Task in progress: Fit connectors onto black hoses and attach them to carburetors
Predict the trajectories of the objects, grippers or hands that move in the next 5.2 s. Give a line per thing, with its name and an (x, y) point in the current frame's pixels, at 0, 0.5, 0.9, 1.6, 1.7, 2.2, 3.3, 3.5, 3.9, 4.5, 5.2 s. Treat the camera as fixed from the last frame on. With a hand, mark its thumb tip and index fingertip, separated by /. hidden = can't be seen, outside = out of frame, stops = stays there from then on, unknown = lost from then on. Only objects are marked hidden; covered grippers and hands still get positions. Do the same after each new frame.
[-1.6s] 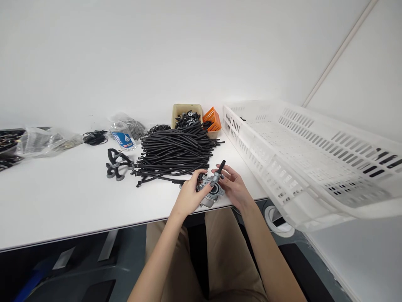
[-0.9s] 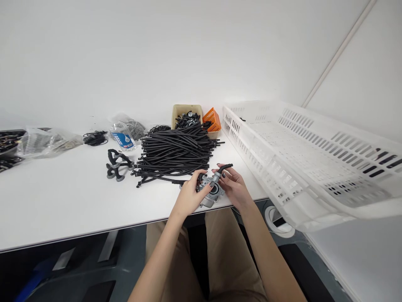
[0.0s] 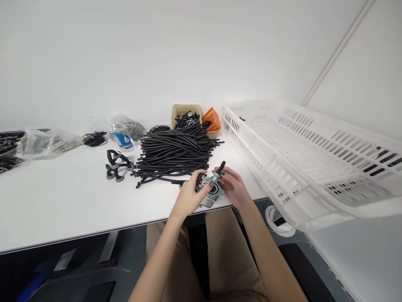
right hand: (220, 172)/(217, 170) (219, 174)/(217, 171) (217, 174)/(217, 171) (220, 174)/(217, 164) (220, 175)/(218, 162) (221, 175)/(219, 161) (217, 176)/(219, 159) (219, 175)/(218, 160) (219, 175)/(218, 159) (218, 175)/(218, 162) (219, 170)/(215, 170)

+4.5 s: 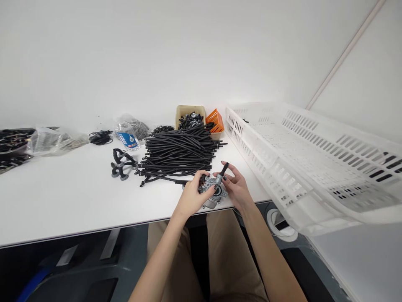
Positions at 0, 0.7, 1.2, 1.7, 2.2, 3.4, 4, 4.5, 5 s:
gray metal carburetor: (213, 192) (213, 192) (213, 194) (213, 193) (202, 194) (195, 186) (195, 184) stops
metal cap with bent black connector: (223, 171) (223, 171) (222, 172) (223, 174) (200, 171) (188, 159) stops
long black rubber hose: hidden hidden hidden hidden hidden (228, 140) (265, 190) (274, 196) (278, 211)
left hand: (212, 187)/(210, 176) (212, 187)/(210, 177) (213, 188)/(210, 177) (214, 190)/(211, 176) (189, 188)/(203, 170) (184, 173)/(199, 172) (189, 175)/(196, 173) (193, 177)/(196, 174) (195, 177)/(197, 172)
right hand: (222, 176)/(222, 163) (222, 171)/(219, 172) (221, 174)/(216, 174) (221, 180)/(215, 172) (199, 176)/(191, 172) (229, 145)/(223, 132) (276, 184)/(264, 188) (246, 190)/(238, 191) (220, 189)/(215, 196)

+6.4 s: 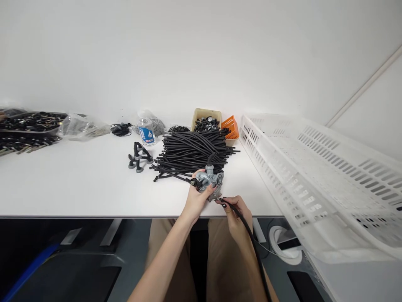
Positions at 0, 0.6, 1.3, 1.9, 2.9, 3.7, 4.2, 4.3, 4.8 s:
gray metal carburetor: (210, 183) (211, 184) (208, 181) (209, 181) (216, 189) (216, 197) (220, 207) (220, 207) (216, 192)
metal cap with bent black connector: (210, 160) (212, 162) (208, 160) (209, 159) (218, 165) (220, 169) (231, 186) (231, 184) (220, 168)
long black rubber hose: (254, 245) (266, 243) (244, 248) (252, 253) (245, 183) (213, 185) (204, 185) (204, 191) (218, 205)
left hand: (214, 184)/(204, 172) (215, 185)/(207, 173) (211, 183)/(203, 170) (213, 182)/(204, 170) (219, 189)/(213, 176) (203, 176)/(216, 180) (211, 182)/(223, 188) (213, 186)/(223, 189) (214, 186)/(213, 176)
right hand: (223, 203)/(223, 203) (228, 198)/(227, 220) (220, 199)/(221, 213) (221, 197)/(221, 210) (226, 195)/(238, 189) (224, 207)/(228, 186) (228, 225)/(230, 180) (228, 224)/(230, 180) (237, 194)/(236, 186)

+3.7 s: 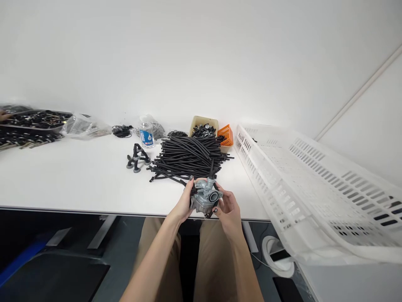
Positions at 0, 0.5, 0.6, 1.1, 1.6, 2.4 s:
gray metal carburetor: (207, 197) (209, 206) (209, 206) (206, 193) (202, 187) (205, 188)
metal cap with bent black connector: (212, 172) (220, 187) (220, 186) (212, 171) (208, 169) (211, 171)
long black rubber hose: (204, 186) (196, 185) (196, 191) (208, 204) (208, 203) (213, 198)
left hand: (196, 177)/(208, 182) (202, 183)/(214, 189) (204, 186)/(213, 190) (205, 187)/(205, 178) (204, 185)/(199, 175) (207, 186)/(201, 176)
right hand: (213, 206)/(218, 188) (215, 223)/(220, 182) (215, 221)/(220, 182) (226, 196)/(226, 188) (210, 205)/(209, 204) (219, 201)/(217, 202)

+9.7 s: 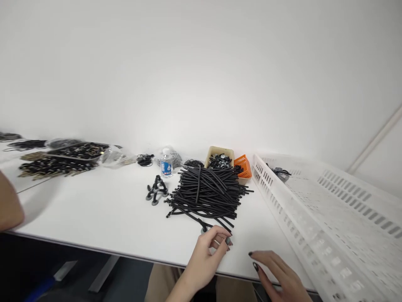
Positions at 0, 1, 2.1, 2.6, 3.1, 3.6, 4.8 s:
metal cap with bent black connector: (149, 193) (148, 193) (138, 188) (146, 189) (147, 168) (155, 173) (157, 175)
left hand: (227, 238)/(228, 238) (148, 187)/(143, 191) (142, 183)/(139, 179) (147, 190)/(145, 186) (149, 170)/(148, 168) (156, 172)/(155, 170) (156, 173)/(158, 169)
right hand: (257, 264)/(246, 255) (245, 233)/(241, 230) stops

